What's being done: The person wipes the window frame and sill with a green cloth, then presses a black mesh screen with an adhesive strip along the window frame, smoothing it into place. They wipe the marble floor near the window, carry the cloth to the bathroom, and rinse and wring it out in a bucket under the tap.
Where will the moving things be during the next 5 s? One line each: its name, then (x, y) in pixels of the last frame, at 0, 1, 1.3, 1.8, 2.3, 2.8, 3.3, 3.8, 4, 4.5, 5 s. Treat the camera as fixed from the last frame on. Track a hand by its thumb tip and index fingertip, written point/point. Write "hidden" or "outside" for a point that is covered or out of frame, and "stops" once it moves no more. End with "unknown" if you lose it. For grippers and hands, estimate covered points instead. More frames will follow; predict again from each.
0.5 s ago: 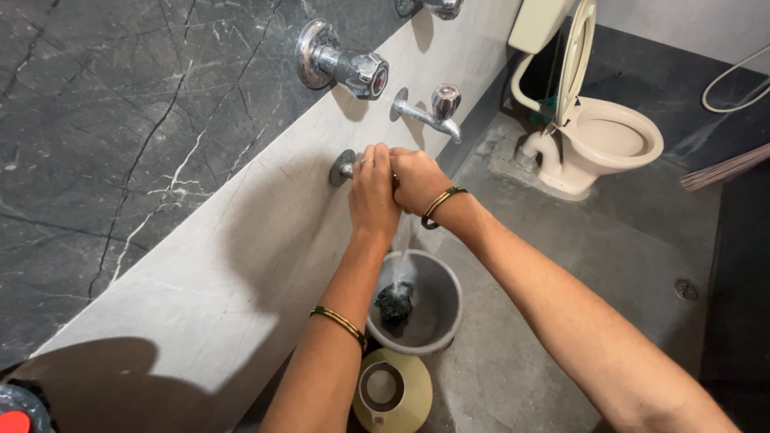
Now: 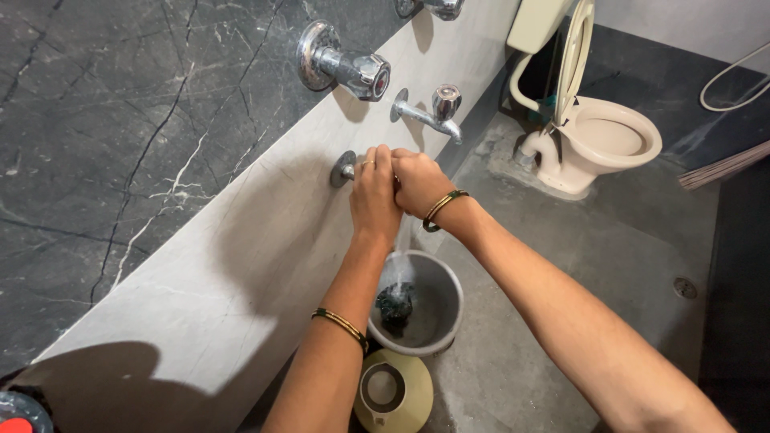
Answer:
grey plastic bucket: (416, 303) (416, 303) (416, 303) (416, 303) (416, 303) (416, 303) (416, 303) (416, 303) (416, 303) (416, 303) (433, 289)
chrome tap knob: (397, 168) (399, 166) (399, 166) (400, 166) (401, 165) (402, 163) (406, 163) (406, 156) (400, 160) (410, 143) hidden
left hand: (393, 177)/(389, 160) (396, 173)/(391, 160) (397, 172)/(392, 159) (399, 176)/(393, 158) (399, 173)/(393, 159) (401, 171)/(397, 155) (366, 234)/(344, 190) (376, 293)/(368, 267) (373, 313)/(367, 293) (371, 384)/(361, 374) (373, 392)/(371, 372)
right hand: (399, 186)/(387, 175) (399, 183)/(389, 171) (400, 183)/(390, 172) (401, 182)/(389, 169) (400, 181)/(388, 168) (403, 185)/(394, 171) (388, 187)/(392, 163) (387, 169)/(383, 165) (382, 178)/(382, 159) (461, 234)/(469, 240) (472, 331)/(471, 333)

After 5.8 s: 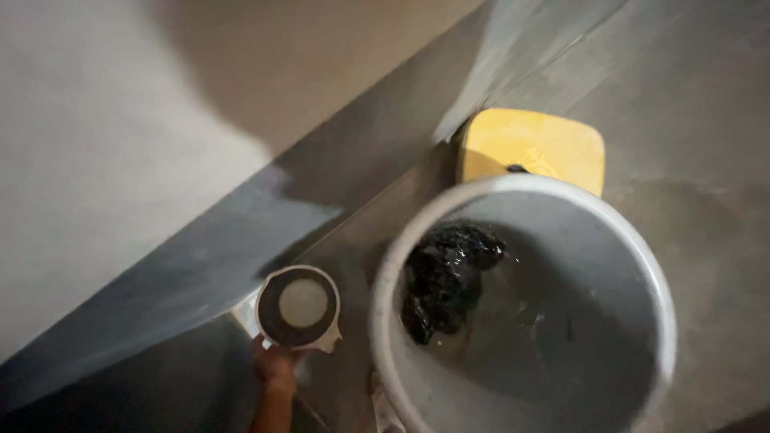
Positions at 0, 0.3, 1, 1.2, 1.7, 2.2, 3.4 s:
grey plastic bucket: (523, 310) (519, 321) stops
dark green cloth: (445, 277) (445, 277) (436, 271) (442, 281) (500, 283) (454, 293) (559, 309)
left hand: (283, 332)/(264, 329) (286, 306)/(266, 307) (444, 341)/(436, 300) (422, 342)/(413, 327) (430, 304)/(456, 271) (449, 312)/(445, 266) (446, 302)/(458, 271)
right hand: (556, 369)/(557, 370) (566, 393)/(571, 392) (443, 334)/(440, 289) (438, 335)/(439, 316) (581, 321)/(563, 302) (482, 294)/(490, 267) (648, 350)/(669, 337)

